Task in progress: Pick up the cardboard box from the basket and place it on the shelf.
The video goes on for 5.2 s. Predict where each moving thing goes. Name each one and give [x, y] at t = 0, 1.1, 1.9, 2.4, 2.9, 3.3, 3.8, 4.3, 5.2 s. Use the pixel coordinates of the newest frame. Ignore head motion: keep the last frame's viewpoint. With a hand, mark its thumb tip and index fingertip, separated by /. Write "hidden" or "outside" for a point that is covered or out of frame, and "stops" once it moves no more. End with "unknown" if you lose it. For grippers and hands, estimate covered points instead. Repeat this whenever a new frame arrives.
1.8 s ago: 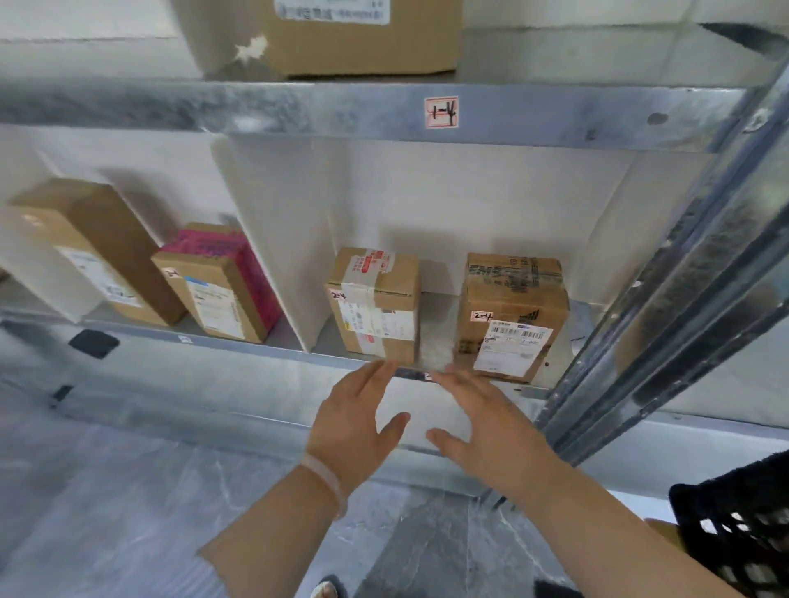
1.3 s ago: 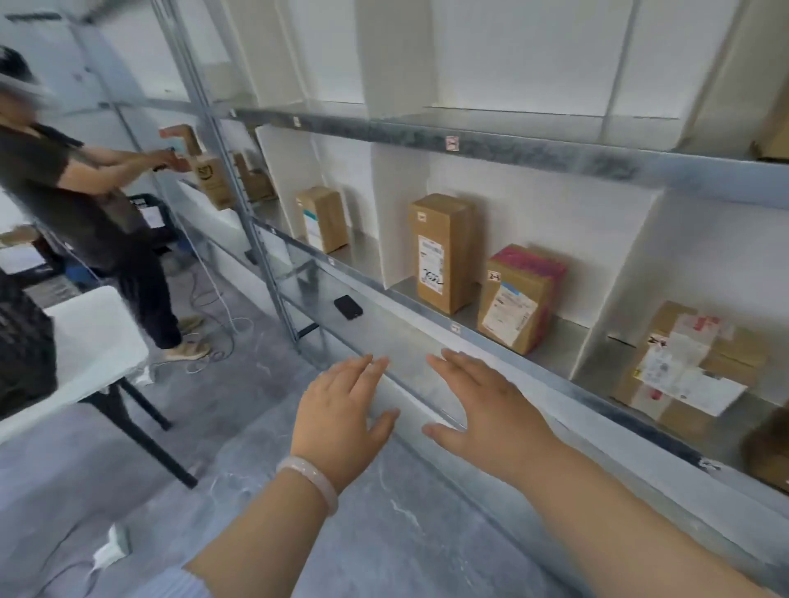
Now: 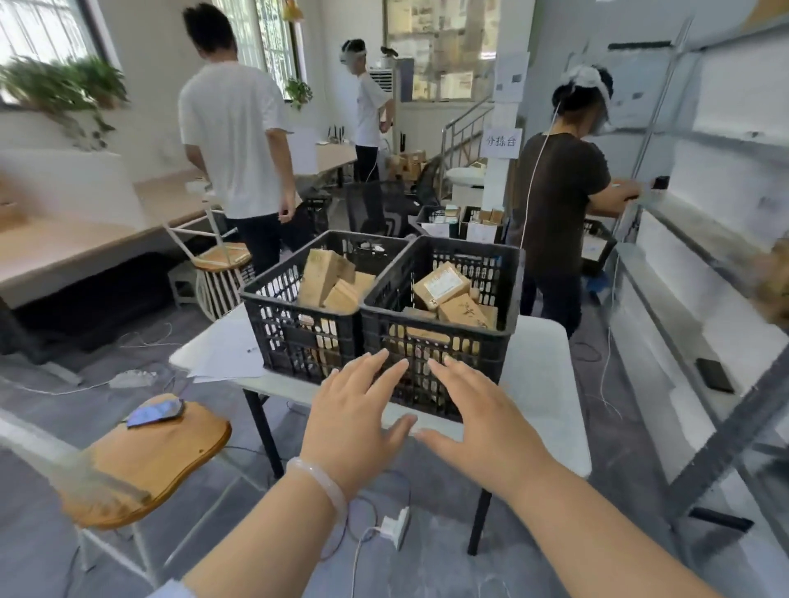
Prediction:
cardboard box with white label marked 0325: [345, 298] [345, 298] [345, 298] [350, 289] [351, 230] [346, 225] [362, 233] [357, 225] [329, 260]
left hand: [412, 412]/[400, 363] [336, 269]/[334, 251] [351, 276]/[350, 277] [348, 276]/[350, 288] [333, 229]/[337, 220] [340, 216]/[338, 221] [337, 231]/[344, 229] [341, 228]/[340, 225] [319, 246]/[343, 240]
right hand: [415, 425]/[428, 352] [344, 256]/[358, 232] [341, 265]/[359, 254] [345, 268]/[365, 261] [346, 226]/[366, 229] [332, 243]/[359, 223] [366, 230]/[386, 232] [353, 229]/[388, 234] [335, 240]/[354, 224]

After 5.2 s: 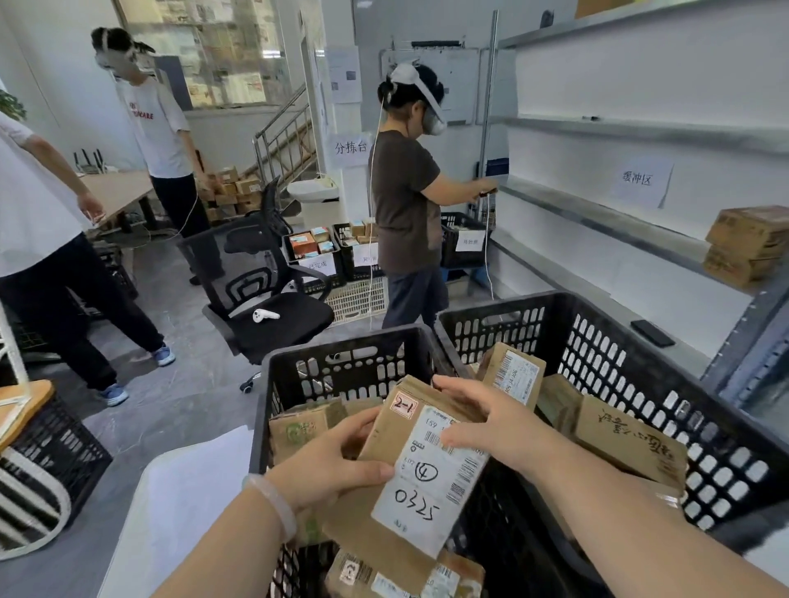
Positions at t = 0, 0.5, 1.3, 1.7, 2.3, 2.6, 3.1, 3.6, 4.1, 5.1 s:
cardboard box with white label marked 0325: [409, 475] [565, 411] outside outside outside outside outside outside outside outside
left hand: [401, 472]/[391, 406] [541, 389]/[506, 345] outside outside outside outside outside outside outside outside
right hand: [433, 438]/[430, 375] [588, 428]/[613, 366] unknown

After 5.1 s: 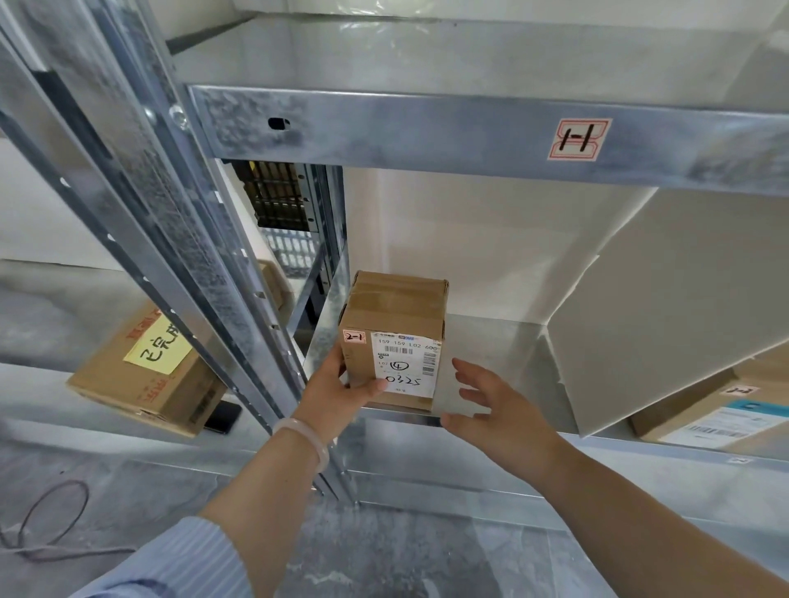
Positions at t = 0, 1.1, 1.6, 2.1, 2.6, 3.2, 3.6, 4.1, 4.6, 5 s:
cardboard box with white label marked 0325: [394, 340] [411, 349] stops
left hand: [386, 384]/[366, 346] outside unknown
right hand: [437, 413]/[453, 354] outside unknown

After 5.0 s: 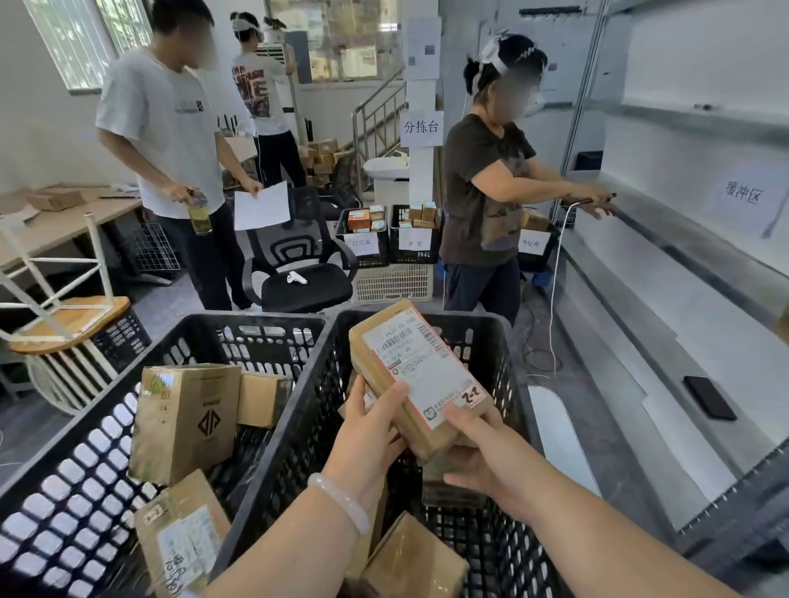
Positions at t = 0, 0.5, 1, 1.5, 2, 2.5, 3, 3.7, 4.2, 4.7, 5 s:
narrow cardboard box with red-edged label marked 2-2: [418, 380] [422, 445] [439, 420] outside hidden hidden hidden hidden hidden hidden hidden
left hand: [407, 386]/[393, 362] [415, 460]/[416, 387] [439, 441]/[432, 370] outside unknown
right hand: [436, 410]/[444, 391] [453, 434]/[471, 350] [460, 398]/[516, 327] outside unknown

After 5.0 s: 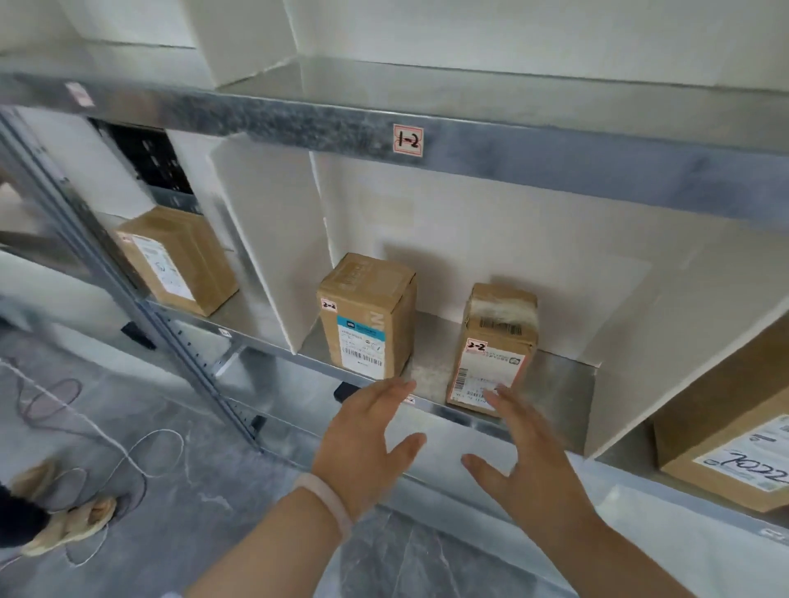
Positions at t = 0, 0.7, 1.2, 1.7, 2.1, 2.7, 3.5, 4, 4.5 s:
left hand: [423, 429]/[411, 373] outside unknown
right hand: [454, 456]/[480, 387] outside unknown

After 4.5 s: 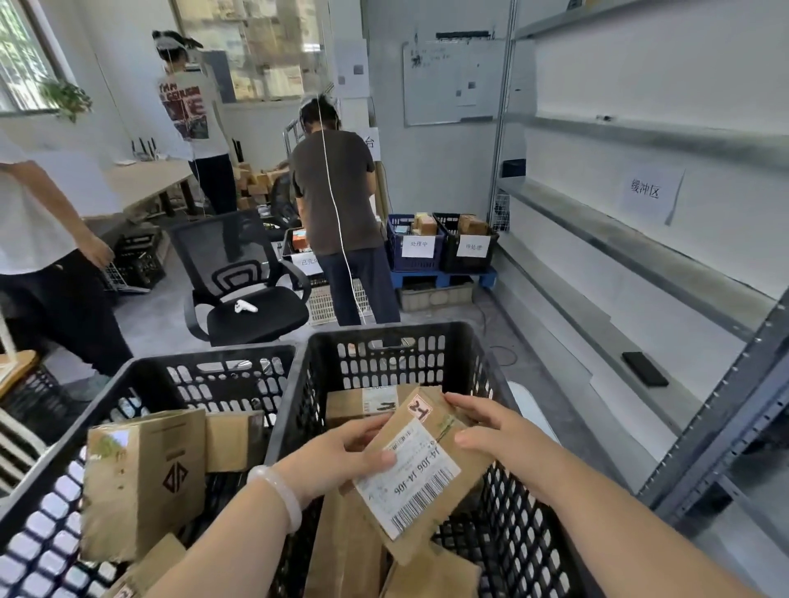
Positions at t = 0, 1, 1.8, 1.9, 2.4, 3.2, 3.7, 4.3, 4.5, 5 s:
small cardboard box with J4-J06 barcode label: [417, 471] outside outside outside outside outside outside outside outside outside
left hand: [405, 458]/[394, 413] outside/[742, 474] outside outside outside outside outside outside outside outside
right hand: [455, 438]/[442, 391] outside outside outside outside outside outside outside outside outside

